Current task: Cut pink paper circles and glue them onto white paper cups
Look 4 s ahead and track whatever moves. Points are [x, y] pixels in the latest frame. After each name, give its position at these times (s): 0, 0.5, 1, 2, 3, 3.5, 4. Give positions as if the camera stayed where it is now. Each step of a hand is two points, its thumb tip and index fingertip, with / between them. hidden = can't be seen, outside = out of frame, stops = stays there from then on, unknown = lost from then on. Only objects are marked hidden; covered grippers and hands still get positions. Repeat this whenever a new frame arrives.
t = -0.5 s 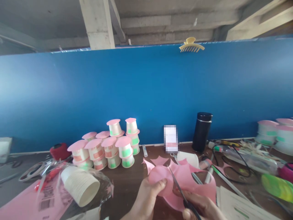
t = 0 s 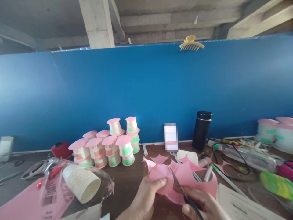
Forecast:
black-handled scissors: [186, 198] [187, 199] [186, 201] [187, 205] [188, 202] [193, 186] hidden
pink paper circle: [161, 179] [161, 180] [163, 184] [158, 180] [164, 187] [164, 187] [154, 172]
pink paper sheet with cut-outs: [189, 179] [189, 179] [187, 178] [181, 177] [186, 180] [197, 172] [185, 174]
left hand: [167, 178]/[173, 176] [166, 179]/[171, 176] [164, 172]/[168, 177] [162, 170]/[165, 171] [170, 178]/[170, 180] [167, 179]/[168, 177] [156, 166]/[158, 159]
right hand: [181, 207]/[180, 211] [180, 206]/[183, 211] [181, 211]/[182, 219] [186, 219]/[172, 209] [185, 212]/[184, 219] [188, 186]/[181, 186] unknown

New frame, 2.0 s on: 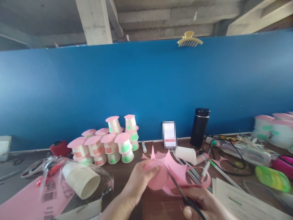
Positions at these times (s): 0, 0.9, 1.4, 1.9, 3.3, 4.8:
black-handled scissors: [185, 198] [185, 195] [190, 180] hidden hidden [175, 173]
pink paper circle: [156, 175] [163, 182] [162, 182] [152, 167] [154, 152] [157, 157]
pink paper sheet with cut-outs: [179, 171] [183, 174] [194, 166] [184, 164] stops
left hand: [160, 166]/[163, 166] [168, 173]/[169, 175] [165, 174]/[166, 173] [154, 162]/[156, 155] [157, 151]/[153, 153] [158, 156]/[158, 159]
right hand: [183, 210]/[170, 202] [182, 204]/[181, 211] [185, 180]/[179, 181] unknown

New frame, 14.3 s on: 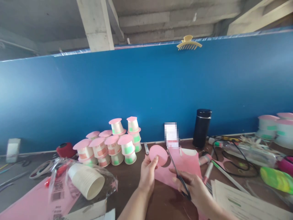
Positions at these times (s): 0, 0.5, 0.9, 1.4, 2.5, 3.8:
pink paper circle: [158, 155] [160, 156] [159, 156] [160, 157] [160, 157] [152, 150]
left hand: [158, 156]/[159, 159] [158, 156]/[160, 160] [158, 156]/[160, 159] [159, 157]/[160, 160] [160, 157]/[161, 161] [153, 154]/[151, 158]

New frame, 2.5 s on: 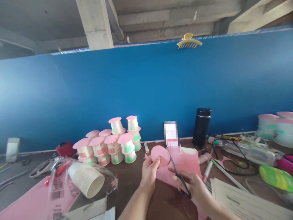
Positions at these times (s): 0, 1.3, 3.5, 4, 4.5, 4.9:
black-handled scissors: [177, 174] [177, 174] [176, 180] [164, 191] [146, 183] [152, 186]
pink paper circle: [160, 156] [152, 149] hidden [153, 174] stops
left hand: [160, 156]/[160, 160] [153, 153]/[151, 157] [166, 162]/[162, 166] [163, 188]/[167, 192] [145, 177]/[148, 184] [151, 176]/[152, 174]
right hand: [172, 176]/[167, 170] [171, 178]/[167, 170] [171, 183]/[170, 172] [175, 207]/[167, 198] [176, 181]/[170, 180] [174, 180]/[169, 180]

